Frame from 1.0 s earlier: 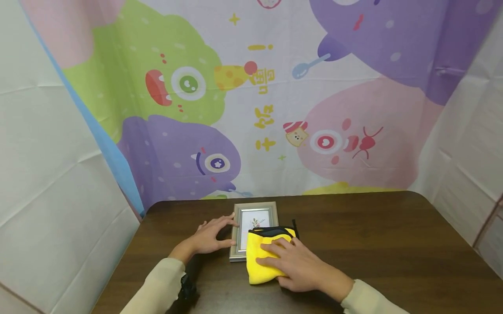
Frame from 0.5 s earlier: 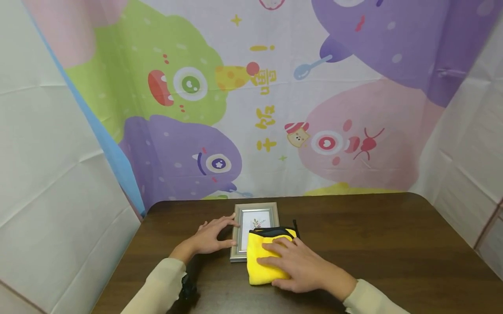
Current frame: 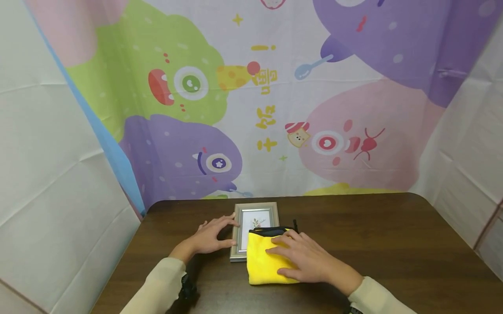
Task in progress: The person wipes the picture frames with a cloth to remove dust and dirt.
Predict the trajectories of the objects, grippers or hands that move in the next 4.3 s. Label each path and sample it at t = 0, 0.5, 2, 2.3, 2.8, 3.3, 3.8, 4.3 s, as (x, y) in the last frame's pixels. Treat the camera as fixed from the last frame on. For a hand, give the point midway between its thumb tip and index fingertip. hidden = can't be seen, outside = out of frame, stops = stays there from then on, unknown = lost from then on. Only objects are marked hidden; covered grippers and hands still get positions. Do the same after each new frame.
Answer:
yellow cloth with black trim: (273, 256) (275, 256) (265, 257) (258, 258) (249, 258) (254, 259) (269, 259) (278, 258)
right hand: (268, 256) (268, 251) (259, 254) (250, 253) (240, 252) (248, 253) (263, 254) (272, 254)

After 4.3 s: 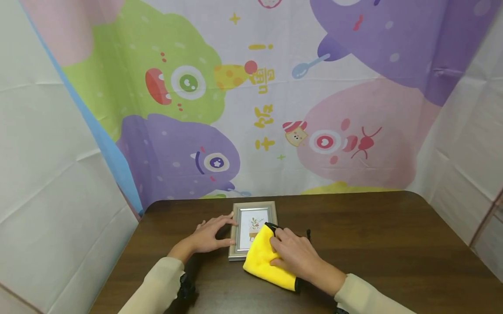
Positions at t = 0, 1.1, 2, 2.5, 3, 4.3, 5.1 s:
yellow cloth with black trim: (276, 257) (247, 258) (265, 258) (267, 258) (265, 260) (281, 289) (281, 286)
right hand: (270, 253) (238, 251) (258, 253) (256, 247) (260, 249) (270, 276) (270, 269)

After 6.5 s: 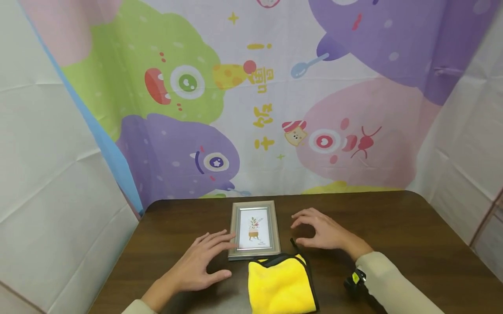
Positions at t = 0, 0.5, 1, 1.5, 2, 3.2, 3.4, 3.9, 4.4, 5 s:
yellow cloth with black trim: (281, 284) (281, 284) (282, 285) (282, 285) (283, 286) (282, 286) (282, 287) (279, 287) (264, 284) (242, 253)
left hand: (234, 253) (254, 277) (275, 296) (283, 300) (284, 304) (283, 300) (283, 299) (279, 297) (262, 286) (235, 253)
right hand: (290, 231) (283, 227) (274, 228) stops

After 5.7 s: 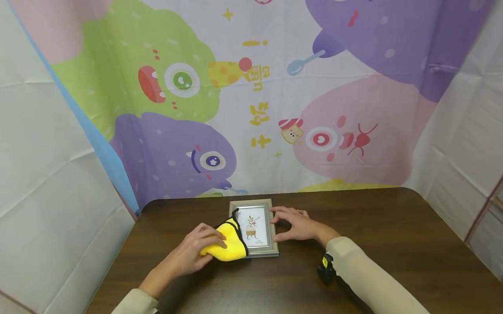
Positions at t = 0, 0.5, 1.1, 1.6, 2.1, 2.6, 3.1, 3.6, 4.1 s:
yellow cloth with black trim: (224, 241) (220, 241) (224, 233) (226, 217) (227, 210) (227, 212) (226, 222) (224, 236) (224, 233)
left hand: (219, 245) (218, 248) (222, 239) (226, 223) (227, 215) (228, 219) (226, 230) (223, 244) (224, 240)

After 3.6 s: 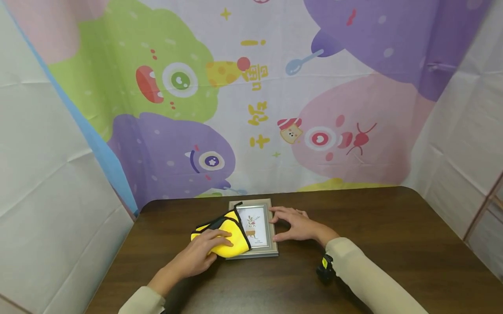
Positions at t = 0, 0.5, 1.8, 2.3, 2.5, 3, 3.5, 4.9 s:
yellow cloth with black trim: (223, 236) (224, 233) (226, 209) (226, 216) (226, 222) (224, 236) (224, 228) (211, 205)
left hand: (222, 244) (223, 240) (227, 214) (227, 224) (226, 230) (225, 245) (224, 232) (213, 204)

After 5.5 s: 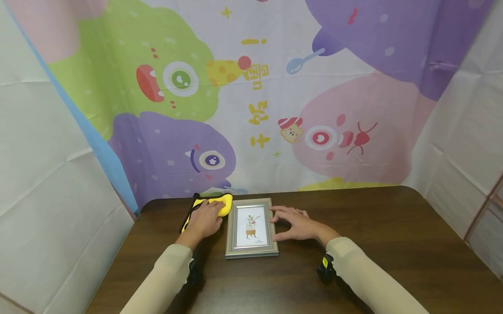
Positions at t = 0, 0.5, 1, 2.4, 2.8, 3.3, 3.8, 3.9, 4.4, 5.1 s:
yellow cloth with black trim: (208, 211) (210, 211) (211, 214) (204, 249) (204, 252) (206, 244) (209, 229) (209, 227) (211, 216) (211, 218)
left hand: (222, 208) (222, 208) (221, 211) (216, 248) (216, 251) (217, 242) (220, 224) (221, 222) (222, 211) (222, 213)

